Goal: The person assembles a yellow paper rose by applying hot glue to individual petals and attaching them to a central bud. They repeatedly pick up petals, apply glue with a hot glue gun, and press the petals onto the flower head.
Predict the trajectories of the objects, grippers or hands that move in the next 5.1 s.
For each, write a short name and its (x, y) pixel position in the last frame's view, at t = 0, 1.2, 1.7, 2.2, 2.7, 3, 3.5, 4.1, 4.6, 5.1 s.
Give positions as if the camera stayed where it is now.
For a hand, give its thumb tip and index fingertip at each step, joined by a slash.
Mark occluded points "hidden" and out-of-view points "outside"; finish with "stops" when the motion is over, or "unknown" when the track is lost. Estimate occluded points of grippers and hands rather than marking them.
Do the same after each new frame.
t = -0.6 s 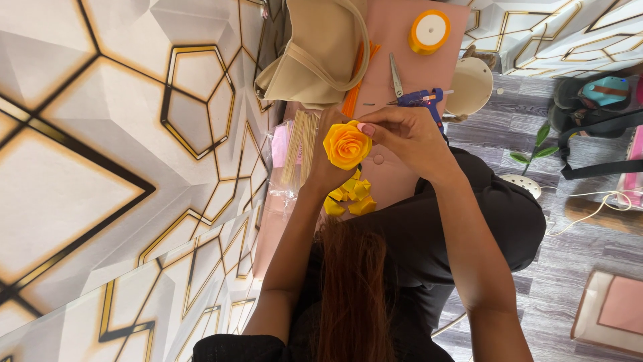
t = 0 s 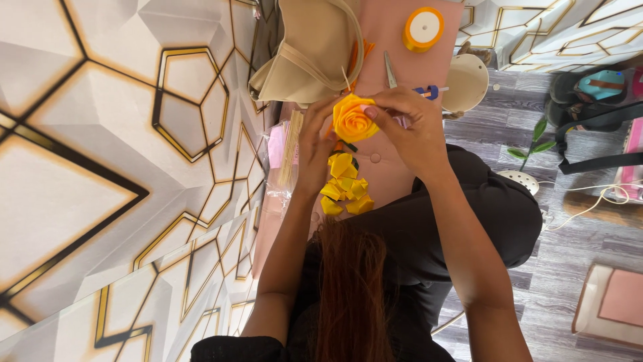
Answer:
yellow rose: (355, 118) (370, 97) (346, 122) (350, 142) (322, 132) (315, 135) (318, 143) (330, 137) (323, 135) (319, 127)
yellow petal: hidden hidden hidden hidden hidden hidden (353, 187) (368, 128) (356, 126) (344, 115)
yellow petal: hidden hidden hidden hidden hidden hidden hidden (377, 141) (371, 138) (362, 170)
left hand: (334, 128)/(344, 102) (335, 112)/(347, 83) (363, 123)/(362, 105) (373, 132)/(355, 113) (348, 132)/(331, 118) (341, 131)/(324, 121) (346, 133)/(329, 127) (360, 135)/(342, 128) (349, 133)/(336, 118) (343, 125)/(330, 111)
right hand: (366, 110)/(361, 104) (378, 92)/(377, 79) (366, 104)/(351, 109) (344, 125)/(334, 117) (345, 152)/(348, 140) (345, 171)/(344, 166) (354, 178)/(355, 176) (369, 135)/(365, 121) (369, 128)/(355, 113) (356, 133)/(354, 104)

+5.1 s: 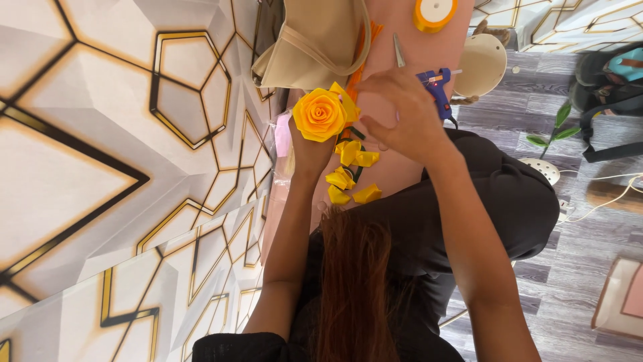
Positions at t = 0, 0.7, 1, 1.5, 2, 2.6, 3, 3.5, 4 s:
yellow rose: (320, 115) (333, 120) (326, 131) (328, 137) (328, 135) stops
yellow petal: (345, 102) (357, 102) (360, 99) (346, 117) (347, 121) (341, 118) (340, 119) (342, 119) (345, 118)
left hand: (344, 112)/(330, 98) (353, 118)/(340, 102) (355, 132)/(333, 122) (351, 134)/(332, 119) (354, 135)/(339, 114) (356, 140)/(343, 109) (359, 143)/(346, 109) (357, 143)/(342, 111) (358, 137)/(342, 109)
right hand: (357, 120)/(354, 89) (369, 106)/(362, 99) (364, 105)/(363, 76) (350, 131)/(342, 102) (350, 141)/(338, 105) (351, 138)/(334, 104) (359, 117)/(335, 101) (368, 110)/(338, 100) (373, 108)/(341, 97)

